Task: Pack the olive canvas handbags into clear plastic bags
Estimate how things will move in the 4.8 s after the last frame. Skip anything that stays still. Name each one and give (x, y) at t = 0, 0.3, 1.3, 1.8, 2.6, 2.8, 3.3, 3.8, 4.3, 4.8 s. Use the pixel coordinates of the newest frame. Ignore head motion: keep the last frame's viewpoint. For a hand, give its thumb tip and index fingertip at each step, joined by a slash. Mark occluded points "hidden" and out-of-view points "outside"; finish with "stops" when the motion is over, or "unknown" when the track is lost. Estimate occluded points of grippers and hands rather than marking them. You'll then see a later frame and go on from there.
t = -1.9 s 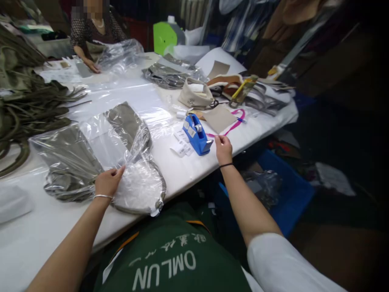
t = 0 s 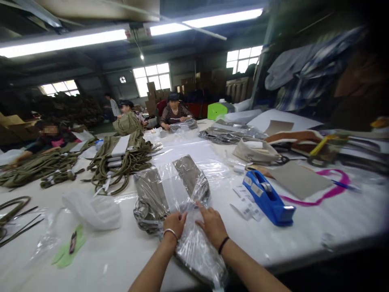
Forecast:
olive handbags in clear plastic bag: (176, 204) (177, 203) (177, 205) (178, 205) (177, 211) (176, 210) (162, 231) (162, 223) (159, 231) (153, 236)
left hand: (186, 213)/(183, 223) (186, 213)/(183, 222) (188, 215)/(185, 221) (189, 215)/(184, 221) outside/(206, 271) outside/(206, 273) outside (208, 227)/(206, 213) (204, 250)/(201, 230) (196, 237)/(203, 215)
right hand: (201, 221)/(198, 203) (197, 212)/(197, 215) (195, 220)/(193, 212) (196, 233)/(193, 217) (216, 227)/(217, 220) (213, 227)/(216, 228) (204, 256)/(201, 266) (215, 223)/(212, 212) (206, 213)/(211, 208) (204, 219)/(204, 217)

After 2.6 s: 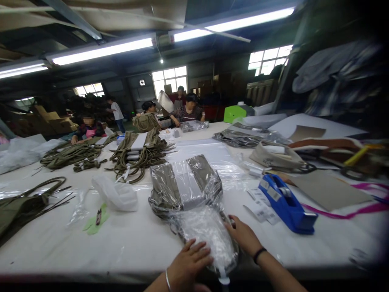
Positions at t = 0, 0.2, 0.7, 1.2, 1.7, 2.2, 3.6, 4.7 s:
olive handbags in clear plastic bag: (188, 201) (187, 200) (176, 214) (175, 208) (173, 213) (167, 216) (168, 219) (168, 215)
left hand: (209, 287)/(213, 256) (207, 276)/(213, 258) (110, 275)/(128, 268) (218, 219)/(217, 207) (214, 235)/(212, 219) (206, 224)/(214, 207) (217, 225)/(219, 213) (215, 235)/(221, 227)
right hand: (225, 221)/(228, 216) (223, 221)/(225, 223) (214, 240)/(210, 250) (225, 217)/(222, 207) (216, 207)/(222, 204) (215, 211)/(215, 209) (219, 225)/(216, 221) (311, 201)/(303, 206)

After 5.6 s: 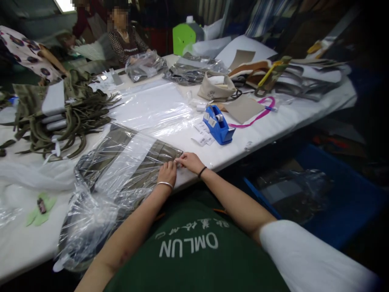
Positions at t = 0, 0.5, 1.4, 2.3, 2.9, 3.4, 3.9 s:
olive handbags in clear plastic bag: (120, 178) (127, 174) (115, 184) (134, 186) (139, 162) (130, 173) (122, 168)
left hand: (174, 169)/(175, 162) (173, 165)/(174, 158) (162, 169)/(162, 154) (188, 190)/(186, 187) (114, 200)/(122, 198) (61, 207)/(73, 194) (114, 212)/(124, 196)
right hand: (176, 161)/(181, 165) (178, 161)/(181, 161) (164, 154)/(163, 149) (157, 143)/(159, 140) (165, 167)/(168, 166) (178, 153)/(176, 151) (170, 163)/(167, 168)

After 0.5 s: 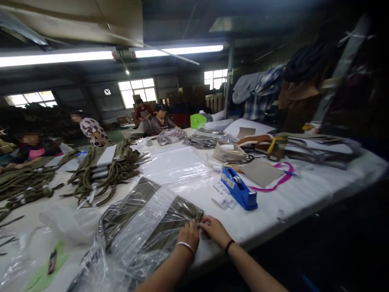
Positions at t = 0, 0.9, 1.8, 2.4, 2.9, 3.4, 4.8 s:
olive handbags in clear plastic bag: (143, 231) (136, 240) (150, 249) (159, 218) (150, 229) (144, 222) (139, 221)
left hand: (191, 229)/(193, 220) (184, 227)/(185, 210) (212, 271)/(209, 265) (125, 267)/(133, 266) (75, 262)/(89, 248) (121, 288)/(137, 263) (174, 203)/(171, 206)
right hand: (198, 223)/(200, 225) (185, 211)/(183, 206) (178, 198)/(179, 196) (184, 229)/(187, 228) (198, 213)/(196, 210) (190, 224)/(186, 231) (180, 201)/(177, 200)

